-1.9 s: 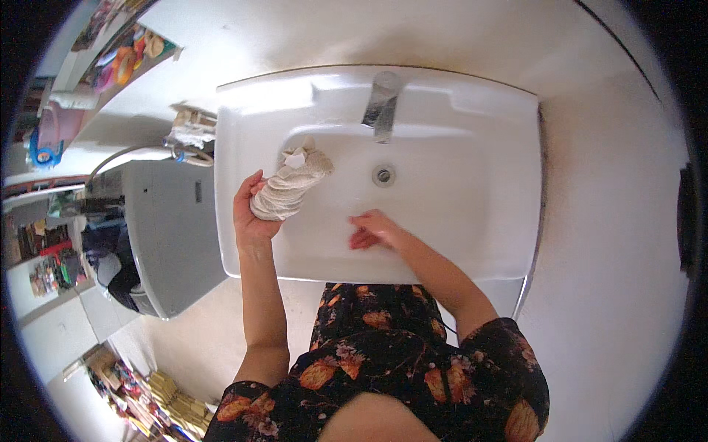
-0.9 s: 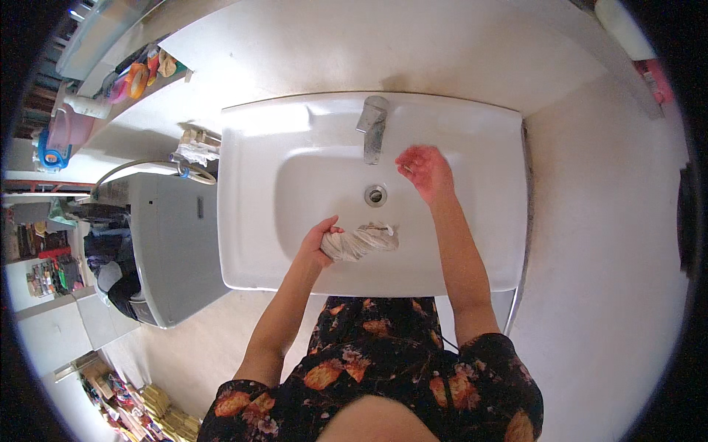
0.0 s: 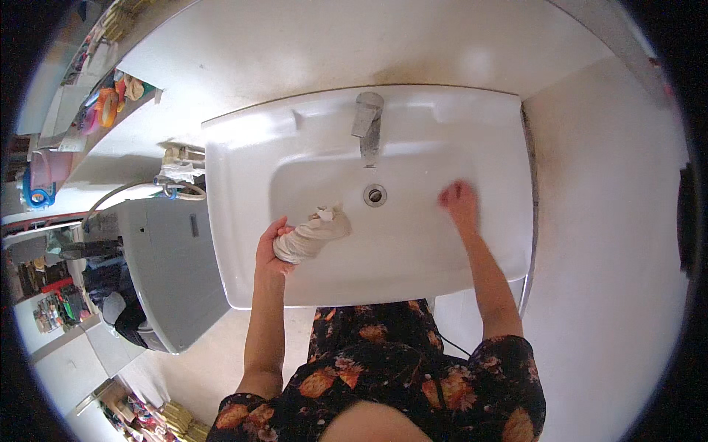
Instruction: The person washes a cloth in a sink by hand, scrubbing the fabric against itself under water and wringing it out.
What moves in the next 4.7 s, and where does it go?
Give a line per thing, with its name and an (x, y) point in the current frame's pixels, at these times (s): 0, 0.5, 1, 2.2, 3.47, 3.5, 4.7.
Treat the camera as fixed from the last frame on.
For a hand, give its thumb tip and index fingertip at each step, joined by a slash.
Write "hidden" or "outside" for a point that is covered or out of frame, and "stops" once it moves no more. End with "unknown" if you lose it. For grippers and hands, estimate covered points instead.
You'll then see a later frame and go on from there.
beige cloth: (311, 234) (299, 234) (299, 221) (416, 241) (416, 241) (416, 241) (349, 193)
left hand: (286, 217)/(278, 229) (273, 217)/(266, 229) (270, 210)/(271, 213) (442, 184)/(427, 179) (389, 155)/(401, 161) (386, 157)/(399, 161) (333, 204)/(341, 167)
right hand: (444, 186)/(443, 191) (307, 169)/(298, 177) (414, 162)/(410, 168) (447, 209)/(437, 213) (355, 199)/(354, 188) (363, 192)/(362, 181) (354, 163)/(346, 163)

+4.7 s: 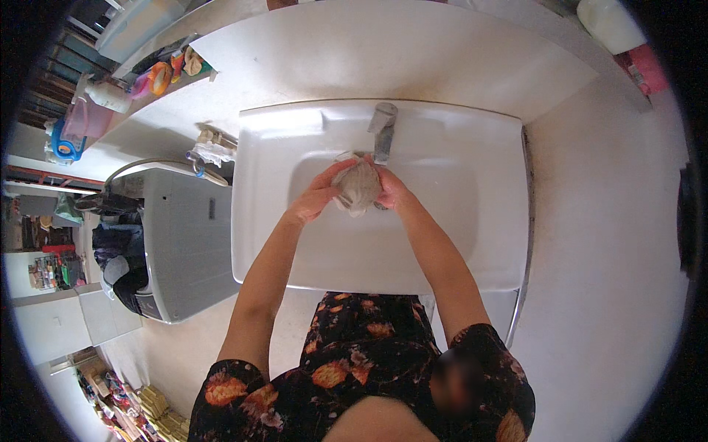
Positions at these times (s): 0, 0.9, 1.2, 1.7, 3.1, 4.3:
beige cloth: (358, 186) (371, 205) (372, 209) (351, 203) (367, 221) (365, 207)
left hand: (343, 194)/(354, 163) (338, 213)/(341, 200) (323, 214)/(328, 204) (337, 179)/(332, 173) (352, 212)/(340, 203) (339, 181)/(358, 191)
right hand: (366, 166)/(359, 166) (413, 203)/(413, 194) (434, 220)/(434, 219) (378, 211)/(380, 201) (406, 209)/(414, 196) (398, 193)/(400, 188)

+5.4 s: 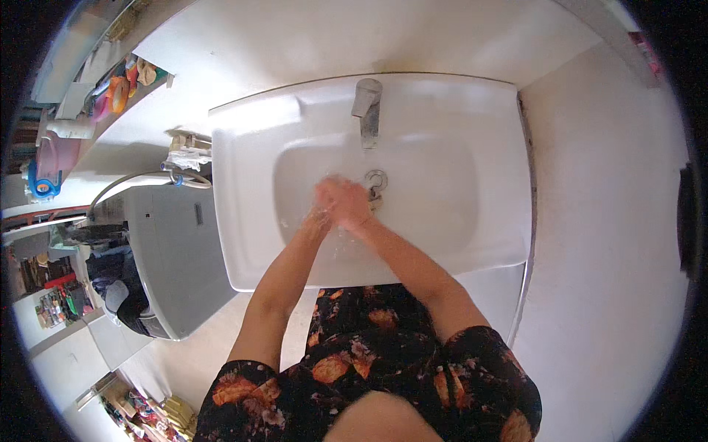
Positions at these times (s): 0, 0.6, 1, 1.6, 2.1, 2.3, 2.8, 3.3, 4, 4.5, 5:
beige cloth: (352, 194) (367, 195) (342, 194) (353, 188) (353, 188) (362, 183) (318, 169) (342, 180) (373, 206) (361, 212) (361, 185)
left hand: (333, 174)/(350, 177) (346, 201)/(337, 174) (334, 171)/(347, 170) (326, 176)/(326, 172) (335, 174)/(343, 174) (354, 181)/(345, 160) (301, 152)/(319, 137) (255, 181)/(255, 155) (362, 207)/(356, 189) (350, 174)/(364, 172) (317, 165)/(322, 165)
right hand: (327, 194)/(328, 185) (400, 177)/(406, 166) (337, 185)/(343, 177) (397, 164)/(407, 160) (361, 157)/(367, 159) (398, 158)/(396, 159) (355, 198)/(349, 182) (420, 193)/(420, 178) (417, 180)/(421, 176) (361, 180)/(368, 166) (406, 171)/(411, 167)

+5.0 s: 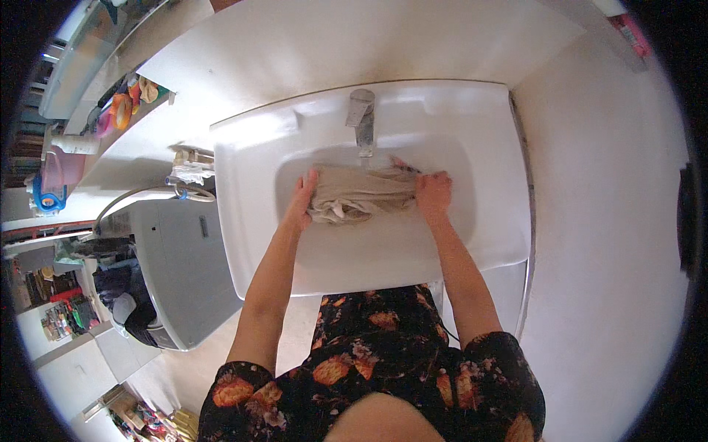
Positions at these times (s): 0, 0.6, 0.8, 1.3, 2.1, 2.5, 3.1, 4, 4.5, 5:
beige cloth: (362, 193) (361, 198) (332, 197) (362, 193) (374, 191) (405, 193) (397, 181) (345, 197) (363, 200) (341, 194)
left hand: (318, 175)/(324, 175) (339, 191)/(342, 182) (333, 180)/(347, 180) (327, 181)/(321, 172) (341, 178)/(327, 157) (409, 214)/(409, 192) (385, 204)/(390, 160) (358, 210)/(354, 190) (307, 184)/(295, 178) (329, 183)/(351, 181)
right hand: (405, 178)/(410, 174) (387, 181)/(400, 169) (331, 202)/(336, 186) (396, 167)/(398, 167) (422, 161)/(427, 170) (429, 147)/(424, 153) (445, 167)/(423, 161) (326, 217)/(327, 200) (404, 178)/(421, 162) (323, 212)/(334, 199)

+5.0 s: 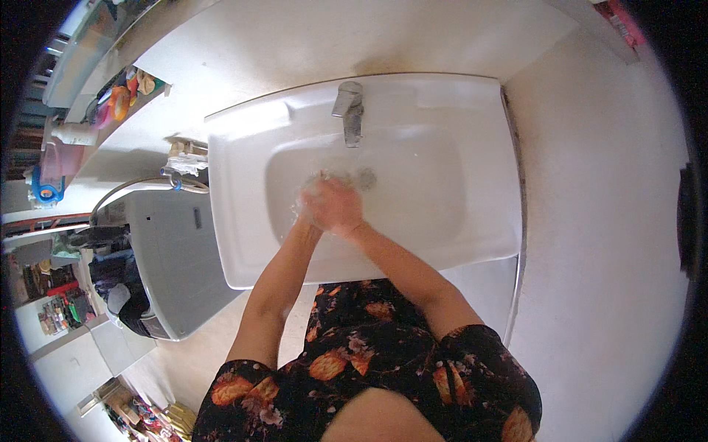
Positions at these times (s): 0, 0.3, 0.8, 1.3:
beige cloth: (330, 186) (356, 191) (341, 189) (313, 181)
left hand: (318, 174)/(340, 173) (321, 171)/(313, 154) (352, 203)/(330, 179) (318, 199)/(318, 172)
right hand: (311, 202)/(322, 190) (399, 176)/(409, 168) (344, 164)/(345, 159) (365, 165)/(364, 168)

